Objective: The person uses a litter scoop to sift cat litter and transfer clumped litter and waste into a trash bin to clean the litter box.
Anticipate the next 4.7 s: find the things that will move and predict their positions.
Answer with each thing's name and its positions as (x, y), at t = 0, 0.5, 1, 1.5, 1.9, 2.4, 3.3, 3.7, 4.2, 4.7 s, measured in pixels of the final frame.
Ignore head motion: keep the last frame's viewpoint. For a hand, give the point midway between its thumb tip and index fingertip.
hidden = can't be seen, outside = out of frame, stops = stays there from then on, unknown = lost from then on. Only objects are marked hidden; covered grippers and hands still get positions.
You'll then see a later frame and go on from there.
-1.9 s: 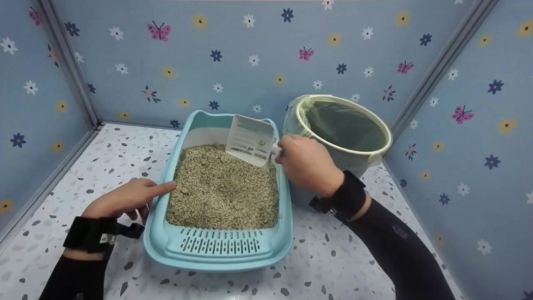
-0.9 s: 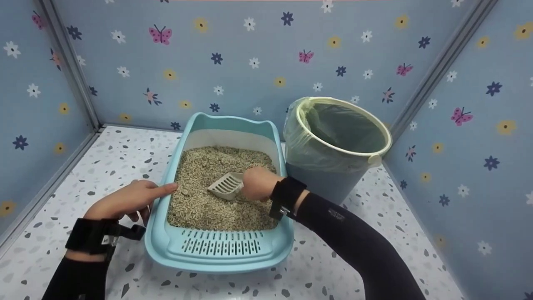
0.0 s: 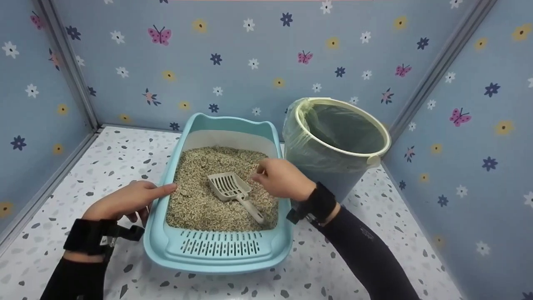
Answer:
light blue litter box: (222, 196) (222, 196) (222, 196) (222, 196) (222, 196) (213, 194) (210, 194) (208, 194) stops
left hand: (165, 191) (165, 191) (165, 191) (163, 201) (163, 204) (153, 191) (138, 203) (135, 193) (129, 182) (120, 199)
right hand: (249, 175) (282, 177) (284, 191) (283, 190) (282, 191) (274, 203) (275, 179) (271, 187) (268, 192) (273, 181)

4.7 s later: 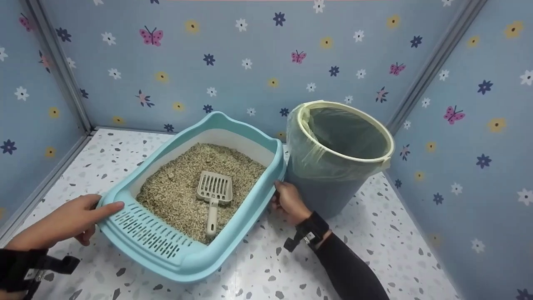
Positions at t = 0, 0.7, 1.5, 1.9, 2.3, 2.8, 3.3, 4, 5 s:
light blue litter box: (197, 196) (192, 195) (192, 194) (194, 194) (195, 194) (195, 191) (195, 190) (194, 187) (195, 185)
left hand: (112, 202) (110, 177) (103, 178) (104, 180) (104, 197) (105, 183) (105, 202) (103, 184) (102, 189)
right hand: (268, 182) (265, 195) (274, 190) (276, 189) (279, 183) (278, 192) (280, 183) (280, 194) (277, 190)

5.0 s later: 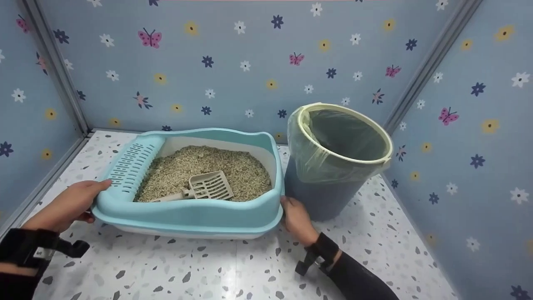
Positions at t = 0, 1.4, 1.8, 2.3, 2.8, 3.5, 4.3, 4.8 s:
left hand: (105, 182) (107, 189) (112, 195) (112, 184) (118, 185) (130, 181) (133, 174) (141, 182)

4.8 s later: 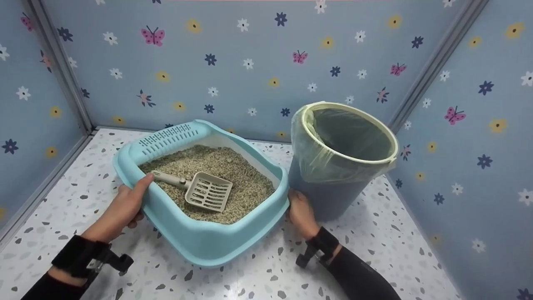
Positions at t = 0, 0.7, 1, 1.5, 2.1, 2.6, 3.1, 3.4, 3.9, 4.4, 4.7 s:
left hand: (144, 181) (142, 170) (147, 174) (148, 162) (149, 166) (150, 163) (144, 169) (147, 167) (150, 166) stops
right hand: (282, 190) (279, 192) (279, 191) (279, 201) (273, 192) (272, 205) (265, 189) (268, 196) (269, 190) (270, 189) (272, 193)

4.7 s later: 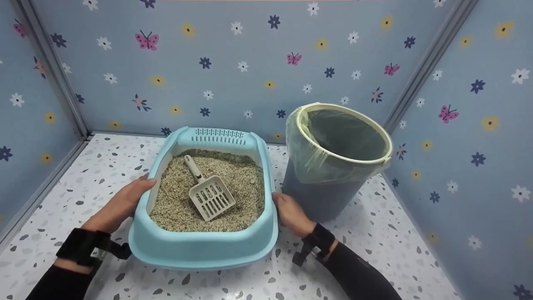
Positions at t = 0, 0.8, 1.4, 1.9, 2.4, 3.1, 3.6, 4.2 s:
beige slotted litter scoop: (208, 191) (208, 191) (208, 191) (208, 191) (204, 195) (208, 196) (203, 176) (203, 151)
right hand: (268, 195) (277, 201) (230, 177) (198, 171) (193, 183) (197, 189) (208, 165) (218, 142)

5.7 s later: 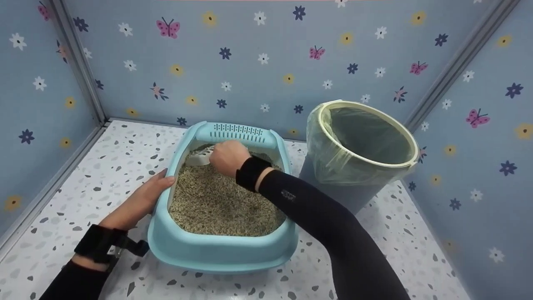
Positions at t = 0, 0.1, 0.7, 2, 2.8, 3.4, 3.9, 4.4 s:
beige slotted litter scoop: (204, 157) (204, 163) (222, 178) hidden (242, 155) (223, 153) (232, 154) (250, 159)
right hand: (218, 156) (218, 161) (236, 162) (249, 164) (247, 147) (236, 152) (242, 161) (256, 158)

